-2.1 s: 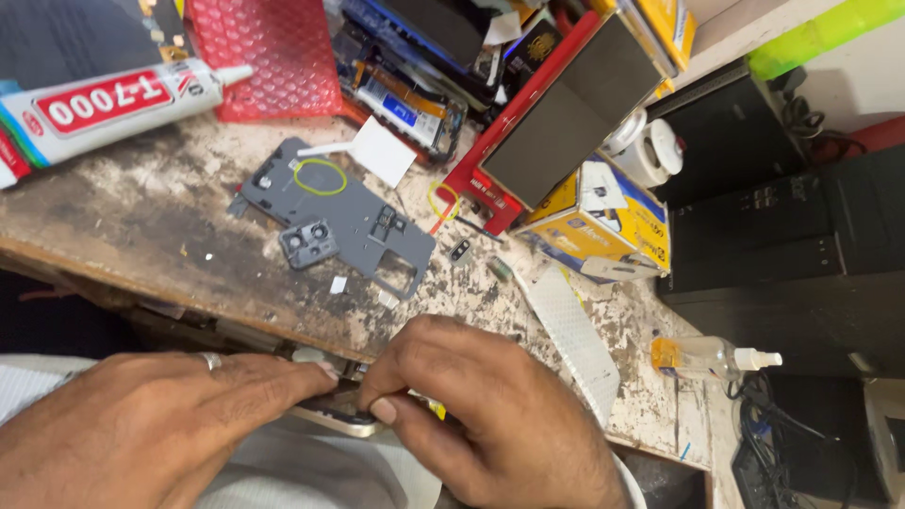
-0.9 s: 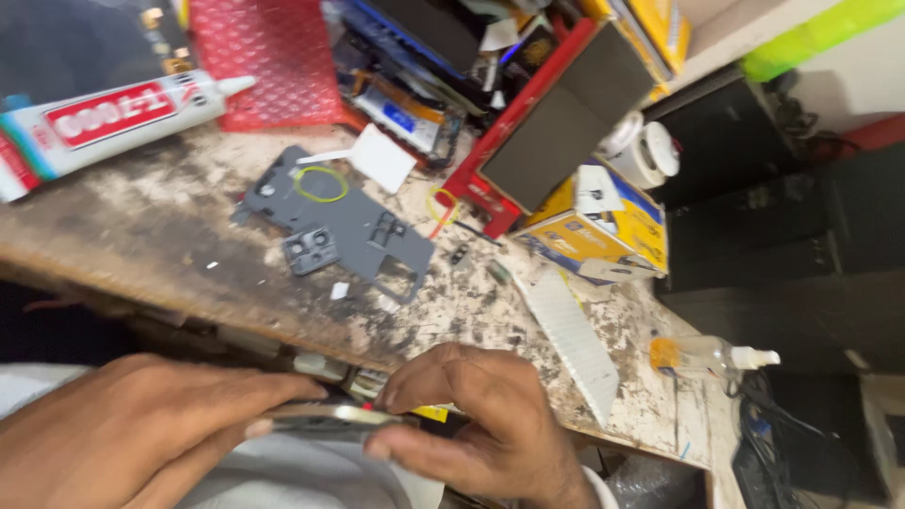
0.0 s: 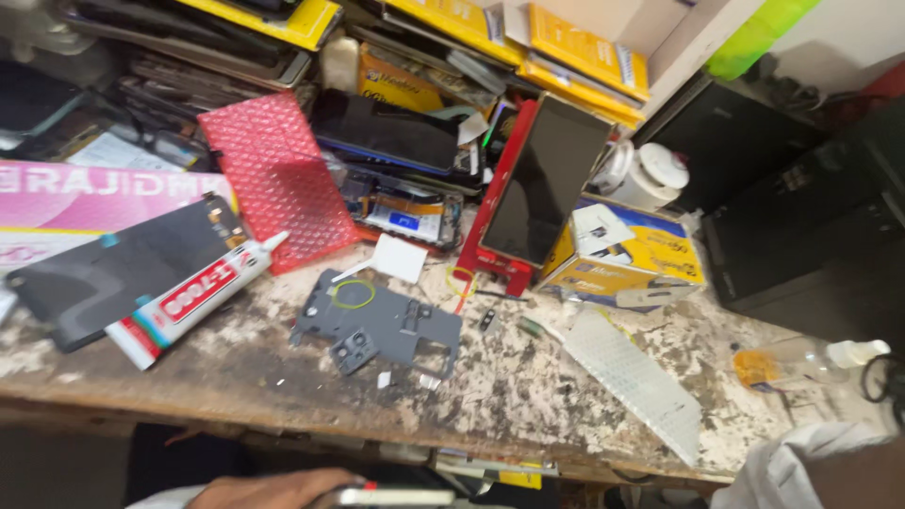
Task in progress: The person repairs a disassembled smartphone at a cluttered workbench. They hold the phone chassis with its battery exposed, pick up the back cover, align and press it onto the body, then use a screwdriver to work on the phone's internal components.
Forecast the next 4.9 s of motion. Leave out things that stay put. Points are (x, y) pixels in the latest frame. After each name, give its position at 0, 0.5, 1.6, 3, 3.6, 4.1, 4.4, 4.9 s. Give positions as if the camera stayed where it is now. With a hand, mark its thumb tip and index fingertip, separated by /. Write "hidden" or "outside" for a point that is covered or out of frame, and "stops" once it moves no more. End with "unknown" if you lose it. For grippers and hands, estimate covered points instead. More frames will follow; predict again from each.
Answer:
opened smartphone with exposed battery: (396, 498) (397, 504) (400, 485) (373, 468) (377, 486) (372, 499) (368, 503) (369, 495)
left hand: (320, 508)/(349, 472) outside/(354, 482) outside/(336, 455) (324, 497)/(335, 454) outside/(346, 479) outside/(362, 478) outside/(360, 476) (314, 506)/(349, 472)
right hand: (759, 400)/(814, 313) (722, 420)/(752, 308) (445, 493)/(454, 446) (407, 480)/(415, 456) (430, 490)/(408, 469) outside/(413, 490) outside/(412, 487) outside/(425, 481)

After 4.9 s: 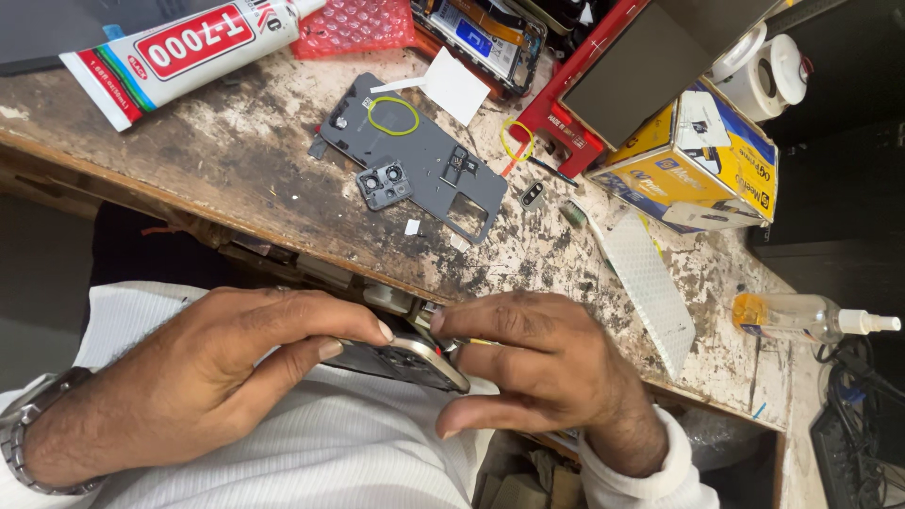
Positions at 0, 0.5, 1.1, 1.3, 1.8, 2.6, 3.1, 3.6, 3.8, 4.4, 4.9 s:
opened smartphone with exposed battery: (396, 359) (406, 345) (402, 342) (396, 335) (385, 324) (463, 309) (496, 297) (500, 292) (508, 279) (505, 264) (501, 270)
left hand: (330, 356)/(375, 330) (312, 362)/(367, 329) (312, 355)/(360, 321) (315, 349)/(370, 303) (332, 344)/(383, 294) (436, 297)/(445, 284) (412, 282)/(431, 275) (409, 275)/(437, 269) (398, 275)/(425, 254) (400, 289)/(424, 260) (407, 323)/(436, 296)
right hand: (447, 426)/(464, 361) (436, 371)/(442, 344) (432, 363)/(439, 340) (418, 366)/(432, 328) (431, 325)/(426, 305) (579, 277)/(549, 261) (629, 267)/(598, 248) (626, 261)/(600, 239) (629, 254)/(600, 230) (621, 247)/(593, 229) (617, 243)/(592, 226)

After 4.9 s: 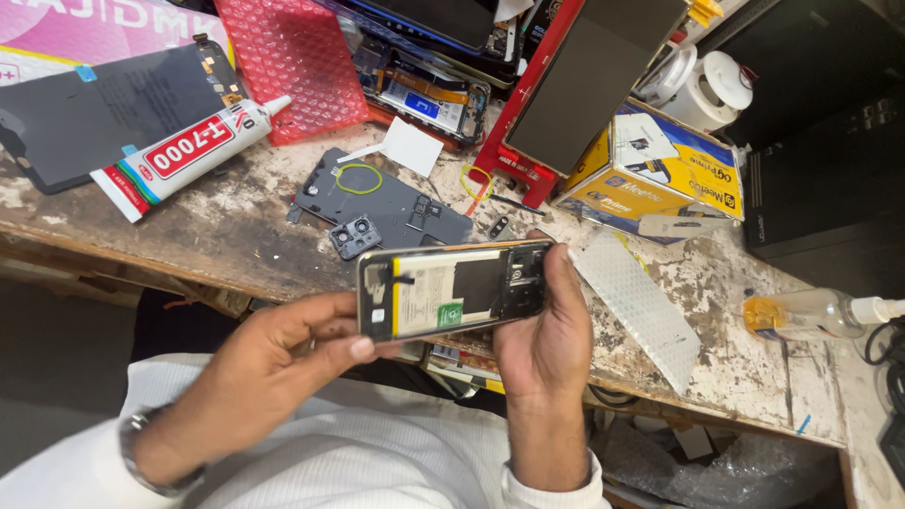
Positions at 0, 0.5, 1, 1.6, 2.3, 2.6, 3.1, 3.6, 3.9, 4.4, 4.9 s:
opened smartphone with exposed battery: (454, 291) (368, 329) (349, 319) (333, 301) (303, 318) (310, 309) (270, 335) (280, 286) (269, 279) (273, 279) (267, 296)
small black SIM tray: (419, 212) (419, 212) (419, 212) (419, 212) (419, 212) (419, 212) (419, 212) (419, 212) (418, 211) (447, 196) (479, 179)
left hand: (365, 349)/(395, 322) (355, 333)/(377, 314) (336, 322)/(347, 292) (310, 306)/(333, 277) (300, 275)/(336, 256) (325, 293)/(325, 269) (274, 309)/(280, 276) (280, 266)/(299, 236) (270, 252)/(289, 230) (273, 248)/(292, 225) (262, 244)/(300, 237)
right hand: (564, 252)/(539, 241) (468, 238)/(423, 233) (451, 247)/(432, 259) (416, 264)/(401, 271) (386, 267)/(376, 247) (377, 267)/(367, 261) (361, 292)/(351, 274) (411, 231)/(421, 183) (409, 224)/(417, 189) (421, 206)/(418, 188) (485, 182)/(485, 171)

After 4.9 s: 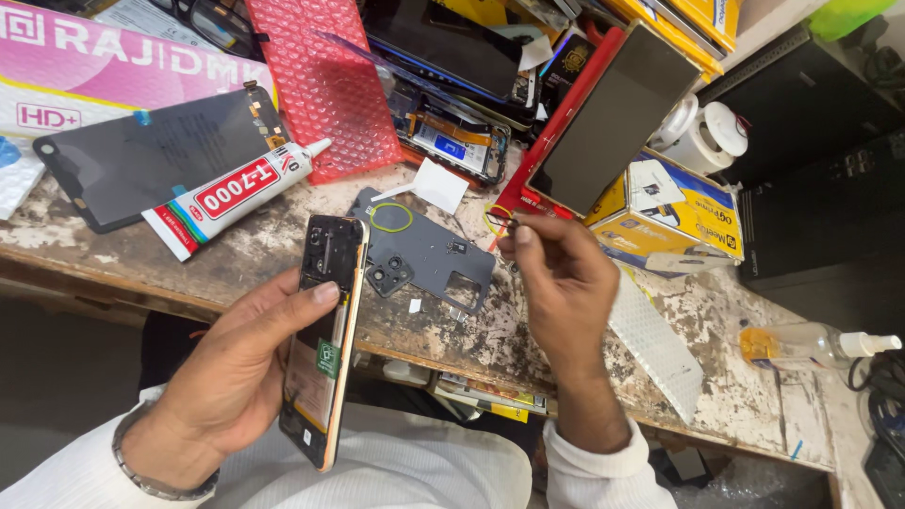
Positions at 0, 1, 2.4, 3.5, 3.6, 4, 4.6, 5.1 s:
opened smartphone with exposed battery: (322, 341) (374, 349) (384, 389) (423, 329) (421, 342) (410, 343) (429, 341) (439, 334)
small black SIM tray: (506, 222) (459, 311) hidden hidden hidden hidden hidden hidden
left hand: (321, 293)/(350, 282) (390, 337)/(385, 292) (370, 401)/(381, 348) (407, 251)/(399, 289) (407, 257)/(409, 297) (428, 271)/(426, 278) (381, 262)/(430, 281) (410, 337)/(430, 318)
right hand: (523, 233)/(522, 222) (494, 325)/(481, 327) (473, 325)/(455, 322) (492, 270)/(484, 265) (491, 286)/(481, 283) (487, 298)/(461, 292) (520, 263)/(503, 260) (532, 253)/(516, 245)

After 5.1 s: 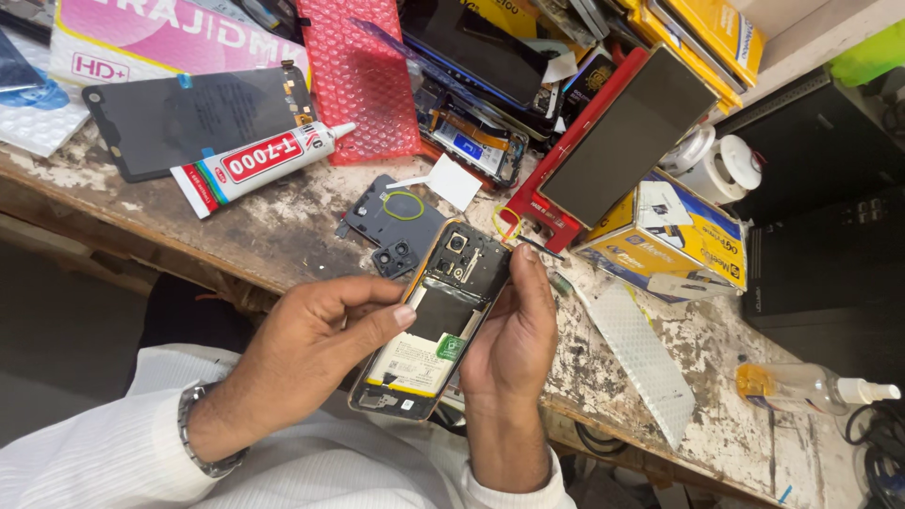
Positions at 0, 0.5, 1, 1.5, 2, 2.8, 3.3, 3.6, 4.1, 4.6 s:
opened smartphone with exposed battery: (431, 321) (417, 291) (427, 280) (416, 264) (390, 226) (369, 211) (366, 223) (355, 220) (317, 227) (303, 230)
left hand: (403, 319)/(425, 305) (369, 286)/(385, 274) (384, 291)/(410, 281) (363, 277)/(388, 269) (343, 243)/(366, 239) (376, 257)/(400, 221) (365, 250)/(413, 233) (361, 251)/(391, 231) (369, 295)/(355, 231) (355, 292)/(341, 235)
right hand: (532, 254)/(516, 244) (484, 295)/(452, 280) (485, 287)/(467, 276) (464, 315)/(457, 317) (456, 328)/(436, 329) (397, 350)/(437, 320) (392, 350)/(429, 336) (394, 337)/(421, 326) (402, 342)/(416, 325) (378, 334)/(402, 317)

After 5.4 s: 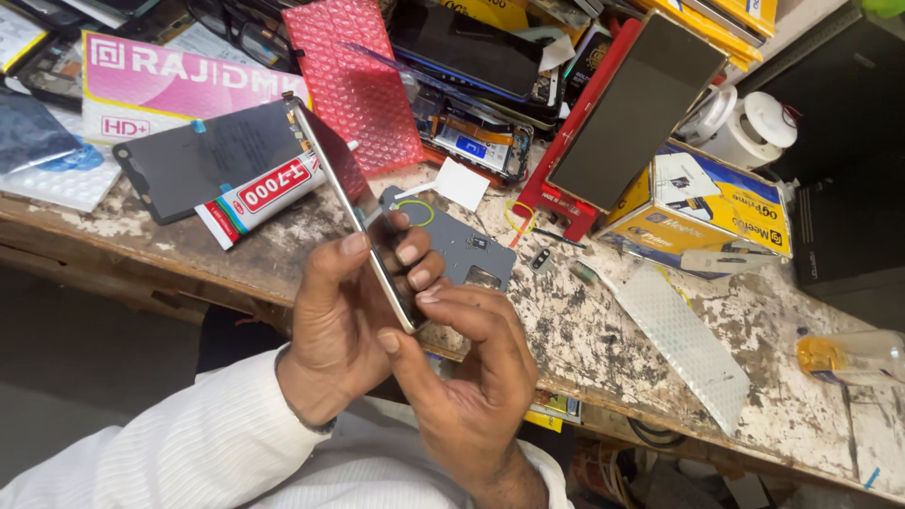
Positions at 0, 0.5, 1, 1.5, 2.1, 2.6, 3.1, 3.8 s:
opened smartphone with exposed battery: (356, 215) (380, 226) (384, 227) (386, 211) (454, 271) (449, 308) (458, 304) (439, 291)
left hand: (351, 238)/(401, 228) (372, 246)/(422, 233) (400, 264)/(414, 235) (410, 248)/(411, 222) (442, 279)/(462, 257) (406, 239)/(466, 279) (435, 295)/(446, 265) (427, 278)/(436, 251)
right hand: (387, 334)/(429, 305) (409, 333)/(444, 322) (427, 317)/(454, 308) (434, 313)/(456, 296) (482, 303)/(474, 290) (495, 318)/(503, 291) (478, 310)/(492, 278) (457, 287)/(464, 274)

